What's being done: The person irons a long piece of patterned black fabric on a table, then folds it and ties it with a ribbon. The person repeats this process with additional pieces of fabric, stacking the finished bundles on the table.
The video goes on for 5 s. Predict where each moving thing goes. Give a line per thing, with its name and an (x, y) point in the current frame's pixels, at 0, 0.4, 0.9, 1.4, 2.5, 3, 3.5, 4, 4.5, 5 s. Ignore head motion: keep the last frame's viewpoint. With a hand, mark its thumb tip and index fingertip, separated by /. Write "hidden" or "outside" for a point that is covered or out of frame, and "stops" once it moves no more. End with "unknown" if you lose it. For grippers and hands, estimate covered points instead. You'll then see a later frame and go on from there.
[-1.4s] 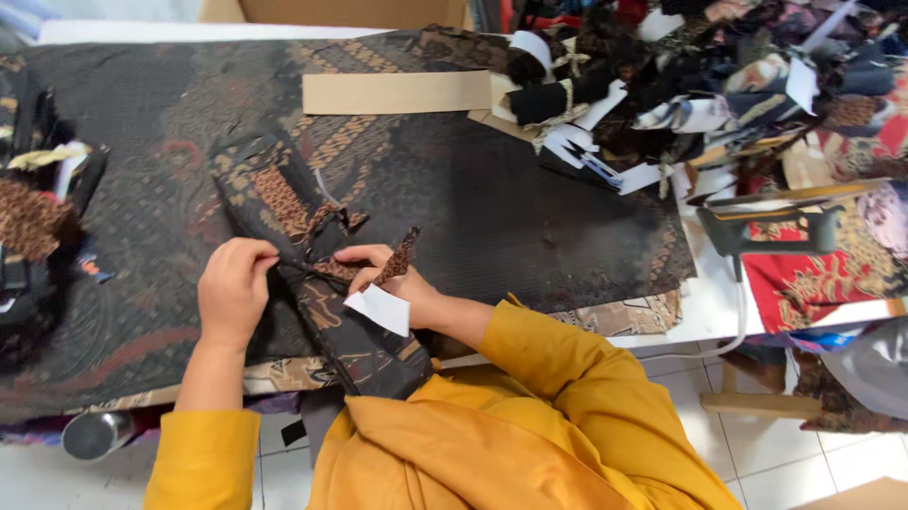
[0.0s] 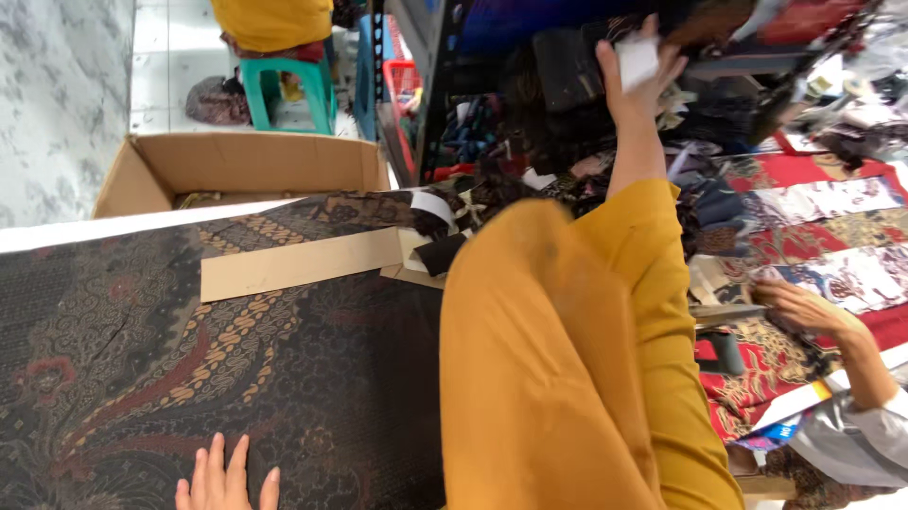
large black patterned fabric bundle with brown tie and white label: (596, 64) (574, 89) stops
small black fabric roll bundle with cream tie: (447, 241) (447, 241) (444, 208) (407, 247) (659, 161) stops
small bundle of black fabric pieces with white tag: (509, 250) (509, 250) (509, 250) (509, 250) (509, 250) (509, 250) (428, 335) (661, 126) hidden hidden
blue and white thread snips: (498, 302) (498, 302) (498, 302) (498, 302) (498, 302) (498, 302) (498, 302) (498, 302) (482, 297) (476, 316)
left hand: (271, 471)/(239, 441) (269, 465)/(237, 431) (274, 459)/(245, 426) (285, 459)/(239, 418) (299, 464)/(310, 441) unknown
right hand: (616, 40)/(659, 16) (623, 84)/(639, 56) (456, 236)/(446, 191) (397, 265)/(417, 219) (572, 258)/(555, 253) (461, 254)/(466, 246) (414, 397)/(423, 354) (634, 123)/(676, 104) (484, 308)/(483, 286) (458, 249)/(466, 221)

